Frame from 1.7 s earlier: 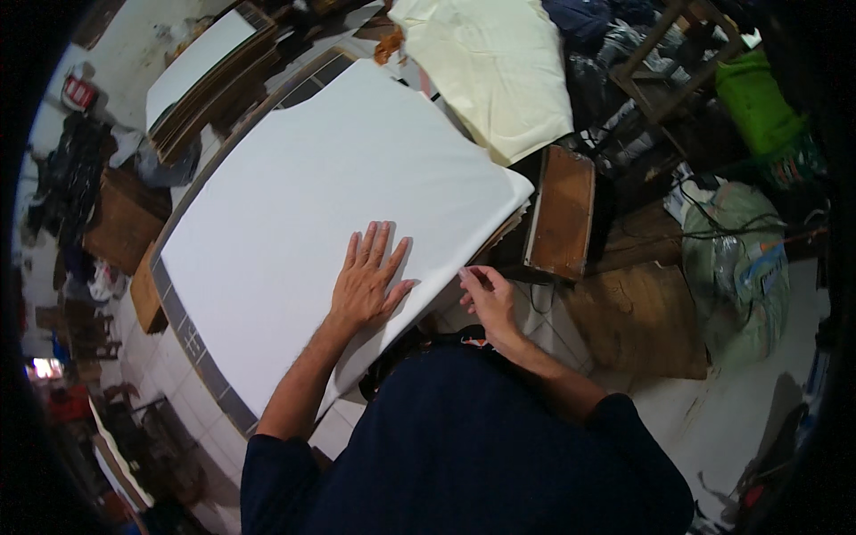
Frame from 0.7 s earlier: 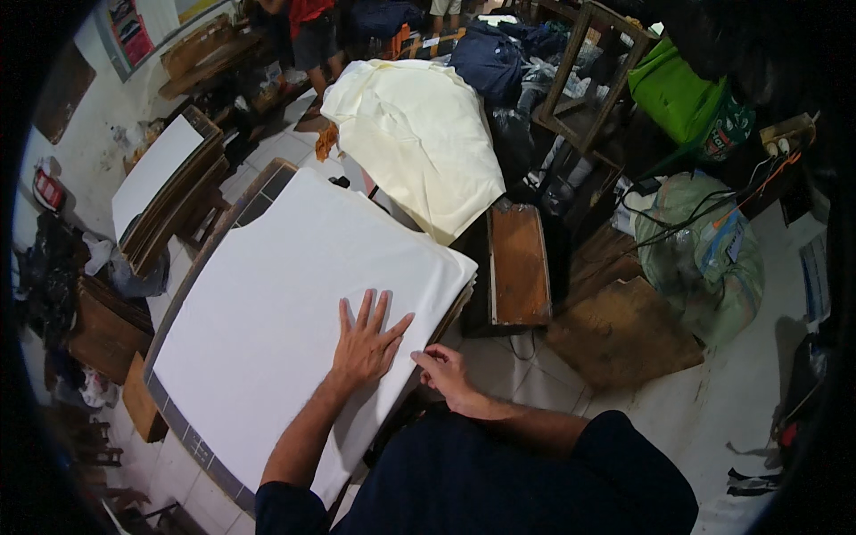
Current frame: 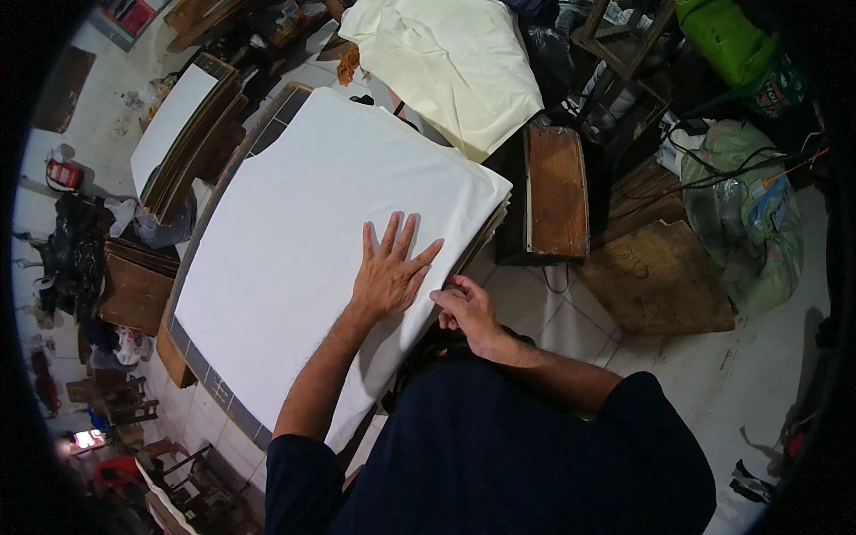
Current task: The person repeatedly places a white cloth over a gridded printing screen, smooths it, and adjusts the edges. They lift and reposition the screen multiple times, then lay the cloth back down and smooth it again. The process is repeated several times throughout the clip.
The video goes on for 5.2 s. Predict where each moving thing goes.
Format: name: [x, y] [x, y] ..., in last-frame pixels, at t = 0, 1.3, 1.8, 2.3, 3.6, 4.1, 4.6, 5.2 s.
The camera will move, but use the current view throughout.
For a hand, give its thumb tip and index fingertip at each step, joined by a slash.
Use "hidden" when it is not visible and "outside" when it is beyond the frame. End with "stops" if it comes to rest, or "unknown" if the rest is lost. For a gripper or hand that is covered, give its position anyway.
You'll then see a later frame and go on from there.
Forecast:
white cloth panel: [328, 241] [330, 245] [312, 259] [302, 287] [297, 273] stops
black gridded board: hidden hidden hidden hidden [267, 406] [278, 424] [332, 469] [285, 478]
left hand: [423, 267]/[439, 240] [386, 283]/[374, 247] [397, 357]/[388, 323] [323, 426]/[294, 427] [313, 435]/[306, 429] [354, 481]/[350, 481] [417, 497]/[406, 493] [377, 501]/[363, 500]
right hand: [436, 292]/[435, 292] [503, 175]/[506, 180] [475, 178]/[484, 160] [393, 179]/[401, 141] [347, 474]/[326, 470] [332, 485]/[311, 476] [291, 463]/[313, 455] [279, 490]/[271, 486]

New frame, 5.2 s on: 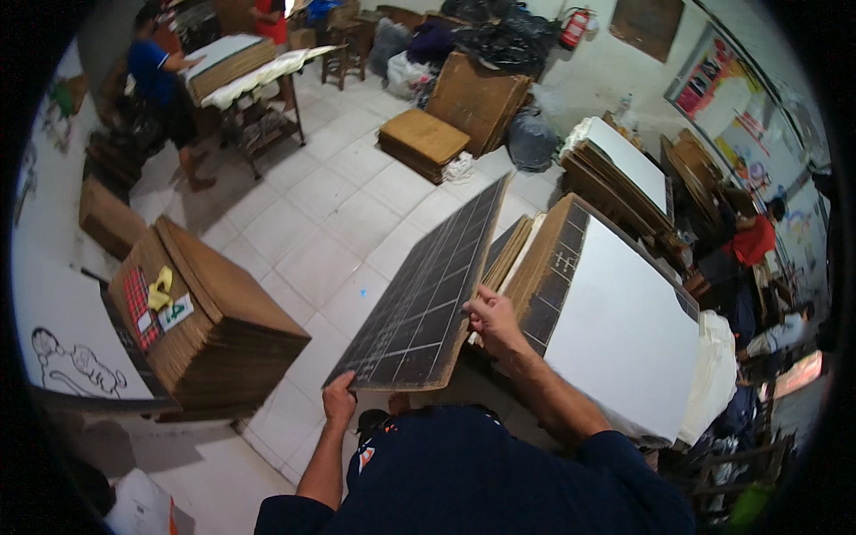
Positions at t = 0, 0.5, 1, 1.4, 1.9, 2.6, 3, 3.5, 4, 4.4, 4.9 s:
black gridded board: [425, 297] [570, 177] [575, 274] [601, 333] [608, 344] [590, 329] [591, 332] [596, 331] stops
left hand: [347, 387]/[346, 371] [359, 287]/[390, 296] [364, 246]/[374, 255] [469, 262]/[473, 271] [518, 294]/[512, 295] [492, 285]/[480, 275] [484, 283]/[471, 280] [512, 304]/[507, 280] [625, 401]/[630, 375] [624, 401]/[631, 378] [631, 395]/[635, 377]
right hand: [465, 307]/[463, 294] [595, 363]/[575, 315] [700, 450]/[687, 420] [680, 471]/[663, 469] [687, 458]/[671, 459] [658, 433]/[660, 432] [667, 426]/[665, 429] [663, 426]/[660, 429] [675, 407]/[673, 407] [688, 380]/[694, 376] [728, 396]/[729, 392]

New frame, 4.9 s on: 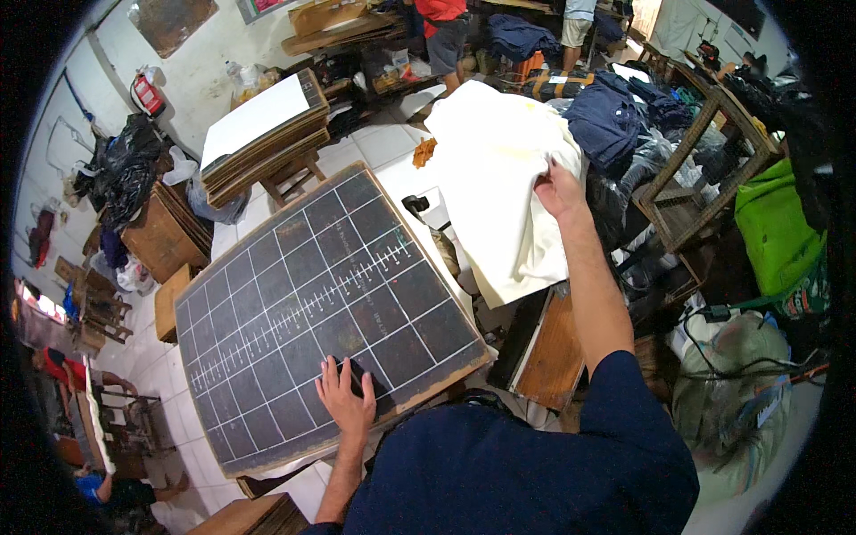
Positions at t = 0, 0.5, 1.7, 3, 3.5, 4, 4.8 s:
white cloth panel: [506, 181] [316, 462] outside [137, 337] [222, 294] [176, 311] [157, 365]
left hand: [366, 374]/[345, 357] [393, 403]/[324, 347] unknown
right hand: [546, 157]/[540, 151] [353, 444]/[352, 373] [288, 503]/[288, 488] [509, 79]/[502, 68] [444, 222]/[443, 226] [238, 280]/[248, 303] [282, 218]/[272, 225]

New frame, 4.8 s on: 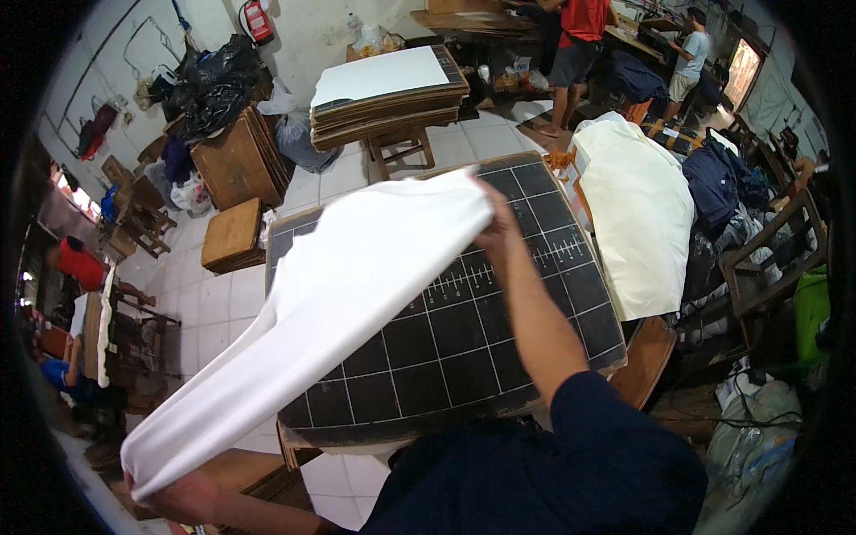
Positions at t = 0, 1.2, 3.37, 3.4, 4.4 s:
white cloth panel: [334, 301] [370, 175] [442, 292] stops
left hand: [136, 489]/[121, 463] [172, 248]/[179, 236] [301, 393]/[294, 388] [301, 393]/[294, 387] [312, 422]/[306, 416]
right hand: [478, 177]/[457, 180] [646, 134]/[627, 131] [630, 290]/[635, 301] [630, 290]/[635, 301] [640, 301]/[641, 312]

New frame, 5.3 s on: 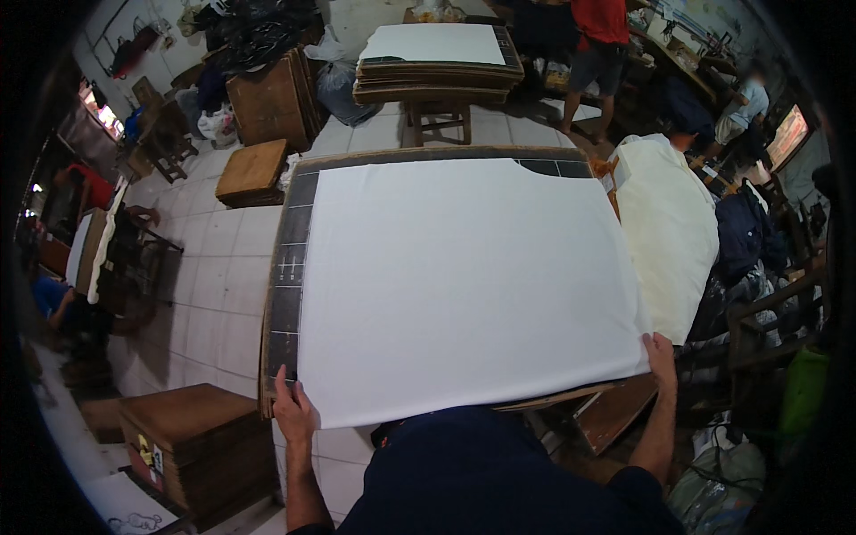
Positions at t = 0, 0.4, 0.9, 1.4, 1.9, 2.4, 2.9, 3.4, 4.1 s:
white cloth panel: [465, 288] [467, 287] [451, 286] [452, 283] [460, 282] [464, 281] [449, 270] [458, 276] [456, 274]
left hand: [296, 384]/[280, 364] [297, 383]/[271, 365] [295, 397]/[268, 388] [286, 392]/[269, 391] [300, 314]/[293, 320] [303, 313]/[295, 318] [335, 266]/[322, 242] [344, 194]/[334, 176] [417, 203]/[409, 177]
right hand: [644, 335]/[643, 344] [639, 337]/[633, 343] [643, 337]/[636, 342] [637, 347]/[628, 356] [639, 359]/[632, 367] [635, 367]/[627, 376] [527, 283]/[530, 260] [370, 209]/[370, 180] [444, 202]/[441, 173]

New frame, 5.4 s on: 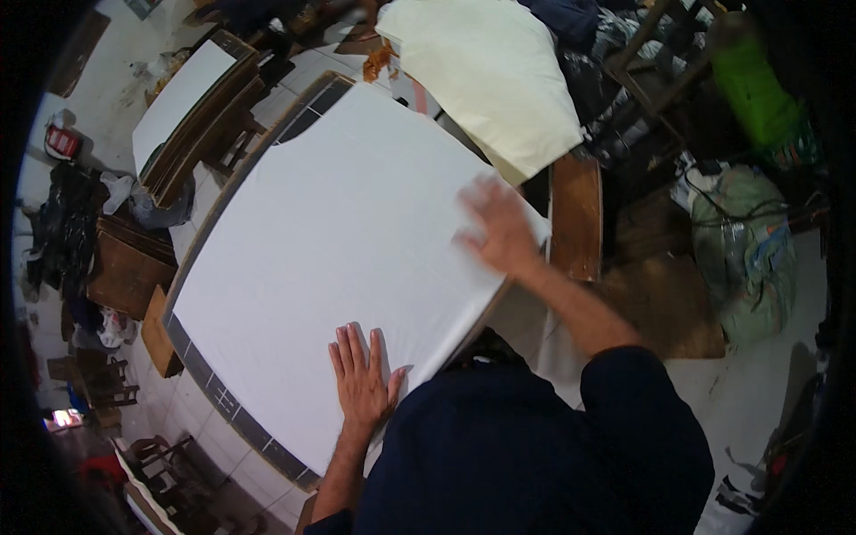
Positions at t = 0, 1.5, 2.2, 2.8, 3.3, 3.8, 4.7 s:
white cloth panel: [354, 267] [351, 264] [352, 268] [358, 280] [348, 285] [328, 316] [341, 318]
left hand: [401, 366]/[370, 330] [489, 253]/[501, 225] [485, 261]/[504, 240] [472, 285]/[489, 260] [479, 322]/[483, 286] [330, 420]/[294, 408] [387, 416]/[365, 390]
right hand: [465, 239]/[471, 198] [508, 253]/[511, 254] [496, 268]/[490, 272] [468, 314]/[475, 323] [476, 319]/[473, 326] [491, 304]/[495, 315] [493, 306]/[493, 306]

